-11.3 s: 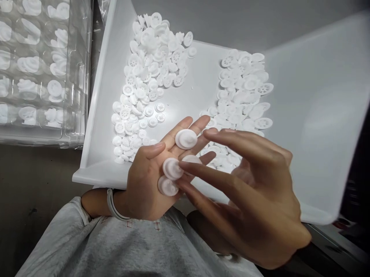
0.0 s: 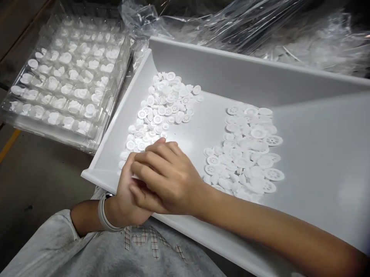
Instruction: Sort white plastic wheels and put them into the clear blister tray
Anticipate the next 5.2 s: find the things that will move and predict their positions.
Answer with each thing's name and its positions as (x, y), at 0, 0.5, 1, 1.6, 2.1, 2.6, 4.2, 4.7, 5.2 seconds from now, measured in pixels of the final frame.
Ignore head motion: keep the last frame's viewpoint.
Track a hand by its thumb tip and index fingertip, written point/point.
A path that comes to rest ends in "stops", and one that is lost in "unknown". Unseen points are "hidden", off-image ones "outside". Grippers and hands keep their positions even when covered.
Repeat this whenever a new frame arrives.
handful of white plastic wheels: (140, 183) (147, 162) (158, 168) (163, 168) (162, 168) (162, 166) (154, 159) (155, 159) (157, 161)
small white plastic wheel: hidden hidden hidden (164, 181) (163, 181) (162, 180) (156, 173) (157, 174) (158, 176)
left hand: (145, 151)/(165, 144) (143, 147)/(149, 148) (152, 149)/(171, 135) (156, 148)/(178, 132) (151, 148)/(171, 136) (149, 147)/(168, 136) (142, 144)/(155, 131) (143, 145)/(153, 132) (145, 146)/(156, 134)
right hand: (130, 182)/(133, 174) (147, 169)/(136, 143) (162, 153)/(164, 152) (173, 145)/(178, 153) (177, 146)/(177, 146) (176, 157)/(172, 154) (192, 168)/(190, 144) (194, 166)/(197, 159) (182, 163)/(174, 145)

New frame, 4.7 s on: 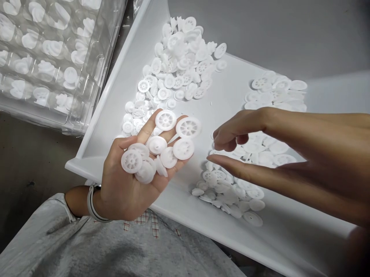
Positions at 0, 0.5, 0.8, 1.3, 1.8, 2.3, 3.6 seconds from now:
handful of white plastic wheels: (158, 148) (161, 150) (160, 150) (160, 150) (165, 153) (163, 163) (160, 149)
left hand: (145, 130)/(157, 109) (146, 131)/(160, 112) (148, 130)/(159, 113) (148, 130)/(162, 111) (148, 132)/(171, 113) (156, 138)/(186, 117) (147, 132)/(174, 109)
right hand: (218, 161)/(221, 150) (200, 157)/(193, 131) (206, 163)/(194, 130) (204, 163)/(194, 134) (200, 163)/(182, 142) (173, 156)/(166, 138) (194, 167)/(183, 154)

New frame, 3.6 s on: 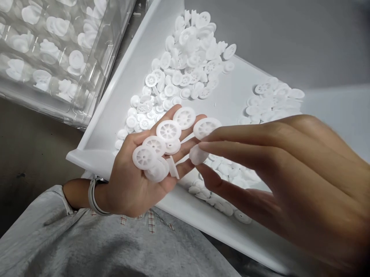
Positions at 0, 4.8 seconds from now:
small white plastic wheel: (173, 167) (197, 186)
right hand: (204, 164)/(196, 150) (185, 194)/(185, 172)

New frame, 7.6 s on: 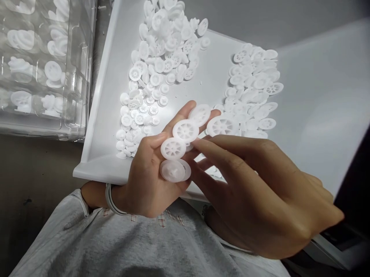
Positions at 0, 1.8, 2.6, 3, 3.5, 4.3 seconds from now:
white plastic wheel: (175, 171) (171, 168) (175, 171) (204, 152) (199, 152) (196, 145)
left hand: (173, 127)/(196, 100) (168, 132)/(183, 98) (181, 137)/(184, 99) (180, 139)/(182, 101) (180, 141)/(184, 99) (184, 139)/(185, 98)

